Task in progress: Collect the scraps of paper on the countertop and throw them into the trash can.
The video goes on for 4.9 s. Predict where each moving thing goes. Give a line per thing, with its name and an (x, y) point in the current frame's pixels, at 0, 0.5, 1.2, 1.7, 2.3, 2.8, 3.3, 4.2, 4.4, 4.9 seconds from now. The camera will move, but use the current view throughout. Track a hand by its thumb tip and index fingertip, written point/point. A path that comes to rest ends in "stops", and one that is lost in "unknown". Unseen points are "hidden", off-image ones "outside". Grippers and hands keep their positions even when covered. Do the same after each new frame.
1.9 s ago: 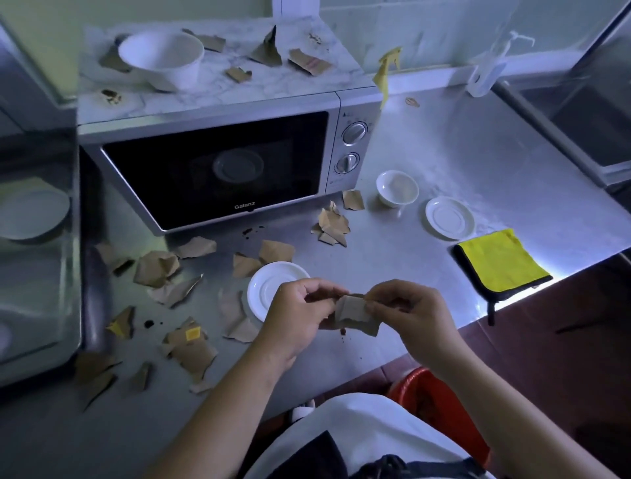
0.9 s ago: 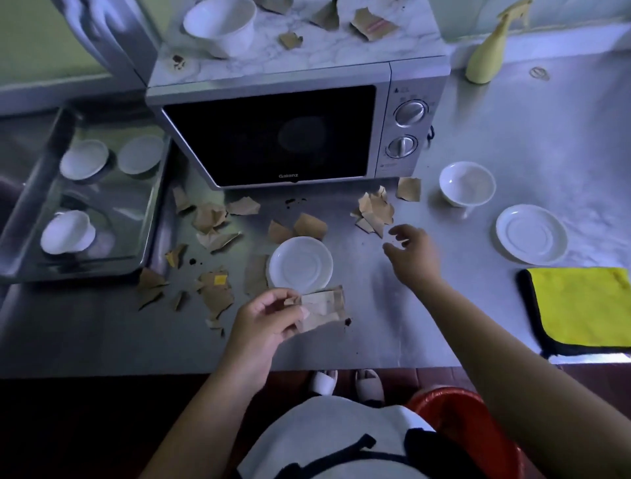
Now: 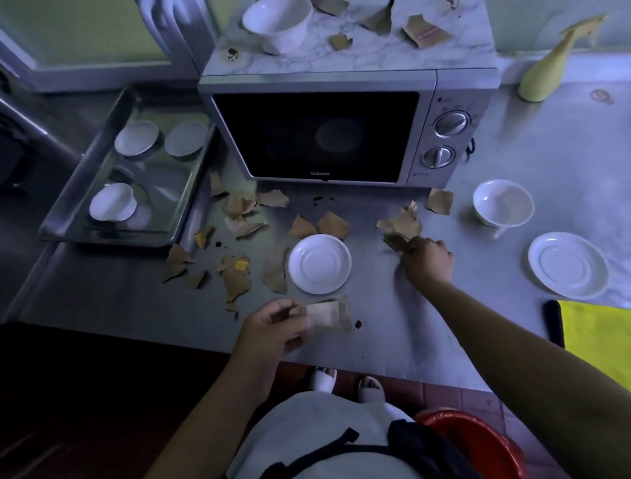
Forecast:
stack of brown paper scraps: (325, 314) (349, 291) (416, 336) (397, 318) (365, 299) (462, 320) (502, 382) (446, 338) (451, 348) (494, 390)
narrow brown paper scrap: (397, 241) (399, 274) hidden hidden hidden hidden hidden hidden hidden hidden
small brown paper scrap: (392, 238) (392, 238) (392, 238) (392, 238) (392, 238) (392, 238) (401, 247) (444, 328) hidden hidden
left hand: (308, 321)/(308, 311) (338, 293)/(339, 280) (404, 319)/(411, 310) (394, 316)/(400, 300) (363, 296)/(353, 288) (381, 253)/(384, 247) (395, 243)/(397, 242) (416, 326)/(429, 327) (420, 335)/(435, 337) (398, 226)/(396, 219)
right hand: (413, 254)/(409, 252) (409, 292)/(414, 277) (435, 337)/(441, 332) (406, 317)/(411, 315) (374, 300)/(372, 292) (468, 324)/(481, 318) (508, 396)/(523, 386) (454, 334)/(448, 319) (448, 350)/(453, 333) (501, 409)/(508, 392)

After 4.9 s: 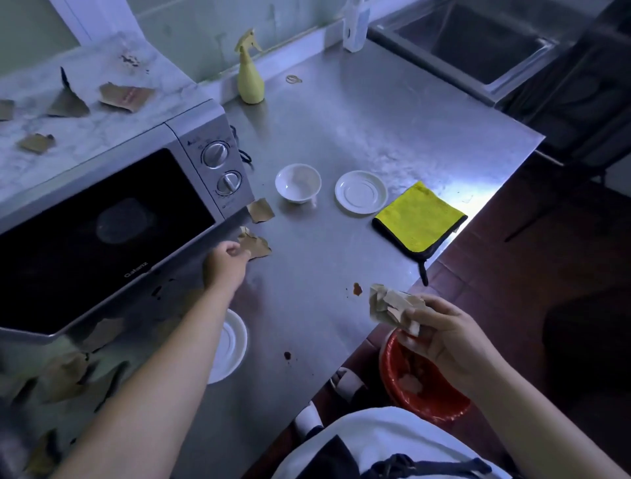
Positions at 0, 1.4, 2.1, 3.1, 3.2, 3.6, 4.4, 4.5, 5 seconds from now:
stack of brown paper scraps: (394, 308) (371, 291) (324, 325) (306, 373) (302, 367) (327, 321) (402, 287) (401, 286) (380, 265)
jagged brown paper scrap: (253, 245) (316, 289) (309, 295) hidden hidden hidden hidden hidden hidden
square brown paper scrap: (260, 210) (260, 210) (260, 210) (260, 210) (260, 210) (260, 210) (262, 210) (266, 219) (292, 266)
left hand: (248, 254)/(242, 250) (309, 292)/(313, 291) (289, 304)/(302, 296) (300, 367)/(302, 350) (298, 359)/(298, 345) (317, 306)/(318, 300) (265, 242)/(273, 217) (270, 252)/(278, 227) (300, 274)/(290, 266)
right hand: (406, 316)/(400, 301) (385, 285)/(376, 276) (333, 314)/(325, 291) (311, 357)/(308, 352) (307, 358)/(307, 346) (341, 317)/(338, 306) (407, 293)/(413, 276) (407, 290)/(412, 274) (390, 266)/(390, 252)

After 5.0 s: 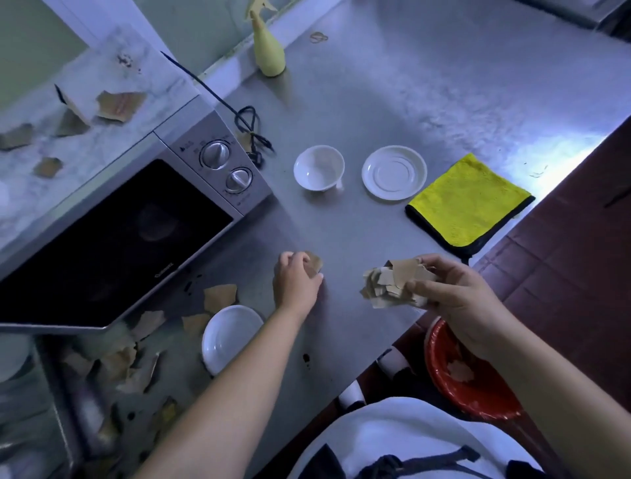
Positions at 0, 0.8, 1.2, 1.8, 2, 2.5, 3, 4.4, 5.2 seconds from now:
stack of brown paper scraps: (394, 282) (355, 291) (302, 314) (234, 387) (214, 399) (188, 443) outside outside outside
square brown paper scrap: (312, 264) (345, 276) (292, 308) (225, 381) hidden hidden hidden hidden hidden
small dark paper scrap: (134, 474) (134, 474) (134, 474) (134, 474) (135, 473) (136, 472) outside hidden hidden
tiny brown paper scrap: (192, 463) (192, 463) (192, 463) (192, 463) (192, 463) (192, 463) (192, 463) (192, 463) (197, 474)
left hand: (319, 274)/(310, 264) (330, 286)/(334, 282) (289, 335)/(292, 331) (207, 414)/(210, 397) (151, 457)/(139, 443) outside outside outside (188, 476)/(183, 471)
right hand: (406, 285)/(409, 266) (349, 297)/(345, 279) (301, 315)/(295, 300) (235, 383)/(227, 375) (220, 397)/(211, 386) (197, 443)/(189, 429) outside outside outside

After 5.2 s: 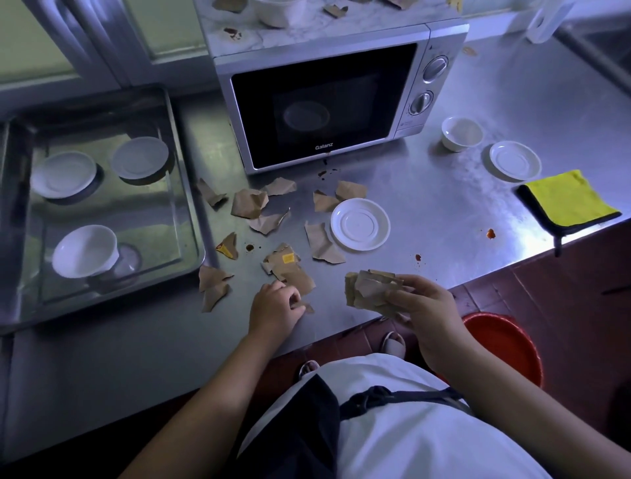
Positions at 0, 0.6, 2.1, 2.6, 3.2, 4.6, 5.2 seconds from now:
stack of brown paper scraps: (375, 292) (359, 291) (364, 299) (408, 296) (424, 268) (422, 273) (424, 250)
tiny brown paper scrap: (307, 308) (290, 314) hidden hidden hidden hidden hidden
broad brown paper scrap: (300, 281) (300, 281) hidden (296, 279) (381, 250) (416, 267) hidden
left hand: (303, 304)/(296, 300) (281, 312)/(284, 293) (328, 272)/(318, 263) (302, 288)/(291, 270) (366, 251)/(370, 246) (421, 269)/(409, 246) (325, 252)/(315, 247)
right hand: (386, 298)/(385, 285) (371, 296)/(369, 283) (378, 301)/(376, 289) (420, 297)/(416, 285) (431, 266)/(433, 260) (427, 273)/(420, 266) (432, 257)/(431, 243)

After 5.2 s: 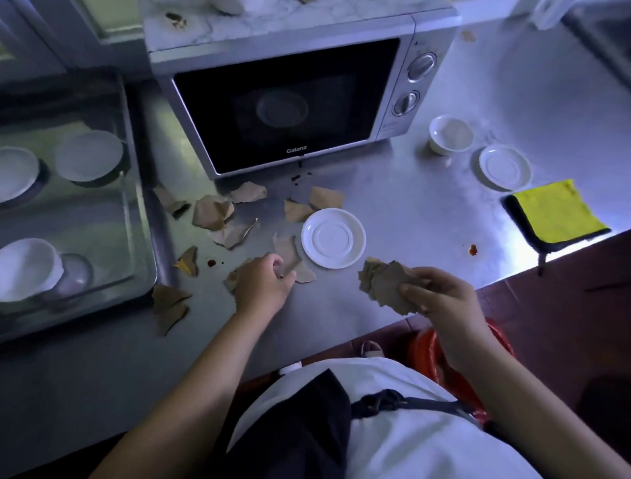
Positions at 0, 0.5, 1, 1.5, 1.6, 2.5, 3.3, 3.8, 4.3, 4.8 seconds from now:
stack of brown paper scraps: (391, 285) (395, 316) (351, 302) (341, 300) (344, 299) (300, 308) (304, 308) (300, 317) (298, 328) (301, 327)
long pale paper scrap: (292, 259) (292, 259) (308, 264) (344, 283) hidden hidden hidden hidden hidden hidden
pointed brown paper scraps: (170, 307) (170, 307) (170, 307) (170, 307) (170, 307) (170, 307) (168, 303) (212, 318) (268, 323) (262, 315)
left hand: (292, 271)/(281, 265) (291, 263)/(291, 236) (299, 270)/(300, 259) (347, 285)/(347, 278) (339, 271)/(343, 277) (283, 324)/(279, 297) (176, 319)/(166, 297) (214, 328)/(208, 311) (278, 331)/(274, 314) (268, 314)/(277, 315)
right hand: (401, 293)/(399, 281) (404, 326)/(408, 316) (368, 300)/(365, 291) (364, 293)/(357, 283) (364, 289)/(361, 281) (319, 298)/(317, 296) (325, 311)/(320, 301) (319, 320)/(317, 310) (305, 334)/(302, 320) (311, 330)/(309, 319)

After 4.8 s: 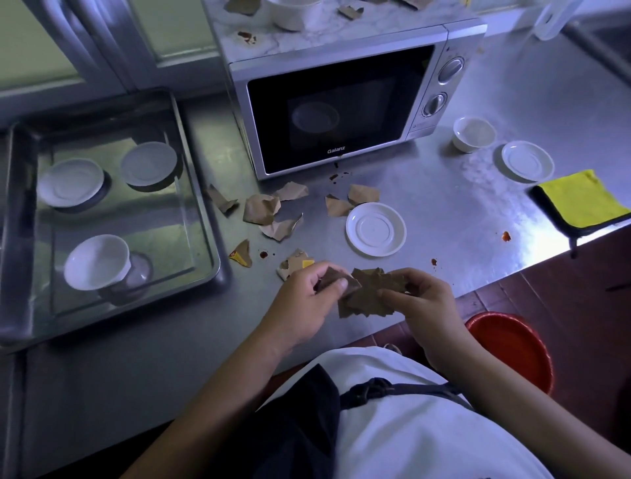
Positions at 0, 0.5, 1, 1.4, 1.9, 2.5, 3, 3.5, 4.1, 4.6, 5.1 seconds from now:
stack of brown paper scraps: (371, 293) (370, 304) (398, 303) (491, 291) (593, 337) (541, 361) hidden hidden hidden hidden hidden
pointed brown paper scraps: (337, 281) (363, 310) hidden hidden hidden hidden hidden hidden hidden hidden hidden
paper scraps with yellow sticker: (296, 264) (296, 264) (296, 264) (296, 264) (296, 264) (296, 264) (296, 264) (296, 264) (301, 270) (306, 276) (336, 291)
left hand: (343, 280)/(353, 280) (365, 303)/(361, 284) (401, 306)/(399, 282) (484, 294)/(481, 274) (603, 327)/(588, 320) (532, 335)/(533, 331) (556, 318)/(555, 315) (429, 284)/(432, 276) (303, 271)/(282, 262) (298, 275)/(294, 270) (334, 287)/(332, 279)
right hand: (380, 297)/(379, 285) (369, 303)/(371, 296) (417, 302)/(406, 296) (507, 301)/(501, 280) (596, 340)/(587, 330) (545, 364)/(543, 368) (573, 330)/(564, 329) (497, 280)/(495, 280) (416, 258)/(406, 258) (402, 274)/(391, 274) (351, 290)/(348, 279)

